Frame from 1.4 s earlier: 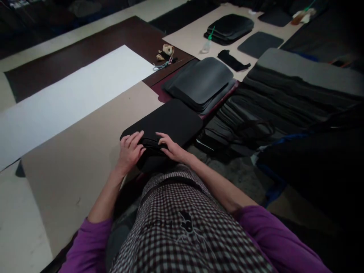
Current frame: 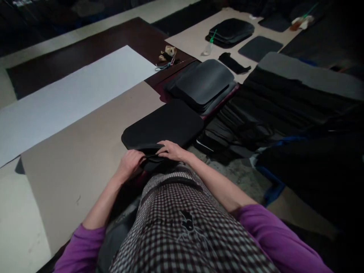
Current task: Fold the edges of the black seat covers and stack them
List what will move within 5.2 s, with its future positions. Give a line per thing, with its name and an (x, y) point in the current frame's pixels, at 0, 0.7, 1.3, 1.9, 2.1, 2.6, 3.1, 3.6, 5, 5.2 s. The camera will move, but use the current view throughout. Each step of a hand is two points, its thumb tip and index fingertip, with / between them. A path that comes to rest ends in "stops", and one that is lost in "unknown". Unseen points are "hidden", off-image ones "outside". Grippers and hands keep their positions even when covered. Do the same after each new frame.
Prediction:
left hand: (144, 160)/(145, 156) (143, 160)/(148, 153) (143, 158)/(149, 153) (144, 158)/(148, 155) (142, 159)/(149, 154) (143, 160)/(146, 158) (145, 151)/(146, 150) (149, 173)/(151, 163) (144, 160)/(146, 159) (145, 161)/(147, 156)
right hand: (160, 156)/(156, 155) (160, 155)/(157, 154) (160, 158)/(157, 154) (161, 161)/(156, 154) (161, 153)/(157, 152) (159, 154)/(156, 151) (160, 155)/(157, 151) (163, 145)/(159, 141) (159, 161)/(155, 153) (161, 153)/(156, 152)

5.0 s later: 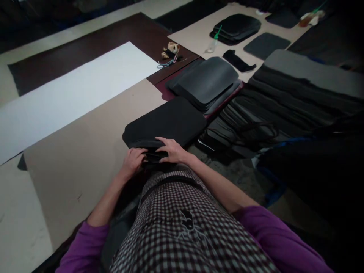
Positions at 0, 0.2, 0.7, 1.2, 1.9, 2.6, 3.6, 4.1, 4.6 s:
right hand: (161, 161)/(156, 152) (163, 153)/(158, 151) (161, 160)/(157, 151) (162, 153)/(158, 149) (161, 157)/(157, 149) (161, 157)/(157, 150) (161, 152)/(158, 150) stops

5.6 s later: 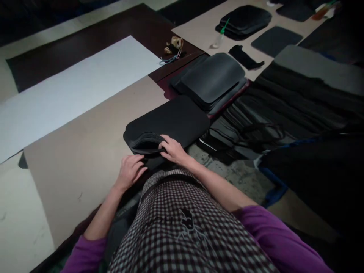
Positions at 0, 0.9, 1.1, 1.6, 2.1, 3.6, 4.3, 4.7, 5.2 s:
left hand: (145, 168)/(145, 163) (143, 158)/(143, 157) (145, 152)/(145, 151) (146, 146)/(146, 150) (145, 146)/(146, 150) (148, 159)/(146, 154) (144, 168)/(148, 162) (148, 170)/(151, 161) (147, 160)/(147, 158)
right hand: (163, 152)/(160, 149) (162, 150)/(158, 145) (161, 149)/(158, 145) (158, 151)/(157, 148) (158, 151)/(158, 148) (160, 151)/(158, 147) (160, 148)/(159, 141) (162, 149)/(159, 149) (161, 151)/(155, 152)

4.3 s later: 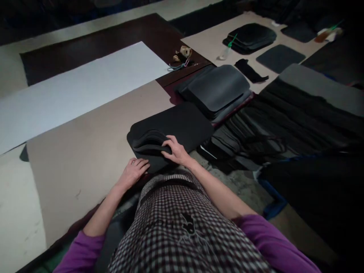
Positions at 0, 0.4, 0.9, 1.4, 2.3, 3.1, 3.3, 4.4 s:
left hand: (146, 171)/(150, 165) (149, 174)/(153, 164) (150, 163)/(150, 161) (150, 165)/(155, 157) (150, 168)/(156, 163) (149, 166)/(156, 160) (150, 162)/(155, 155) (149, 161)/(152, 155)
right hand: (164, 152)/(164, 145) (166, 154)/(163, 153) (165, 155)/(159, 155) (162, 155)/(158, 155) (166, 156)/(158, 154) (166, 157)/(158, 155) (163, 160)/(158, 155) (163, 159)/(158, 155)

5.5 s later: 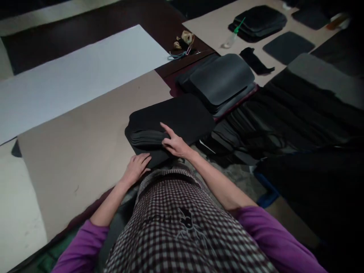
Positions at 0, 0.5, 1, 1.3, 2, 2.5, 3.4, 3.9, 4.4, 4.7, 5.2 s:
left hand: (149, 169)/(152, 158) (150, 161)/(150, 157) (148, 164)/(154, 156) (148, 165)/(155, 162) (148, 165)/(157, 161) (149, 164)/(153, 161) (149, 164)/(156, 160) (150, 162)/(157, 155) (149, 166)/(157, 162) (150, 163)/(157, 156) (148, 165)/(154, 163)
right hand: (167, 145)/(162, 146) (165, 154)/(159, 154) (162, 156)/(160, 156) (162, 156)/(160, 155) (163, 156)/(160, 155) (163, 160)/(160, 157) (163, 156)/(161, 155) (162, 162)/(159, 156) (163, 157)/(160, 156) (163, 161)/(160, 156) (163, 157)/(160, 155)

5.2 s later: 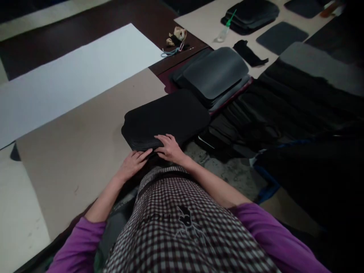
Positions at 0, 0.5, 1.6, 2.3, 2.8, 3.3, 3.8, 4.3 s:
stack of black seat covers: (166, 121) (166, 122) (164, 122) (164, 122) (164, 122) (165, 122) (167, 124) (174, 124)
left hand: (144, 162)/(151, 160) (144, 156)/(151, 148) (147, 164)/(148, 154) (146, 156)/(146, 151) (145, 156)/(147, 151) (120, 143)/(134, 145) (147, 137)/(144, 138) (149, 131)/(144, 134)
right hand: (159, 153)/(156, 151) (157, 158)/(155, 152) (160, 146)/(156, 144) (160, 146)/(156, 144) (161, 146)/(156, 145) (161, 146)/(156, 145) (172, 151)/(168, 153) (210, 97)/(205, 101)

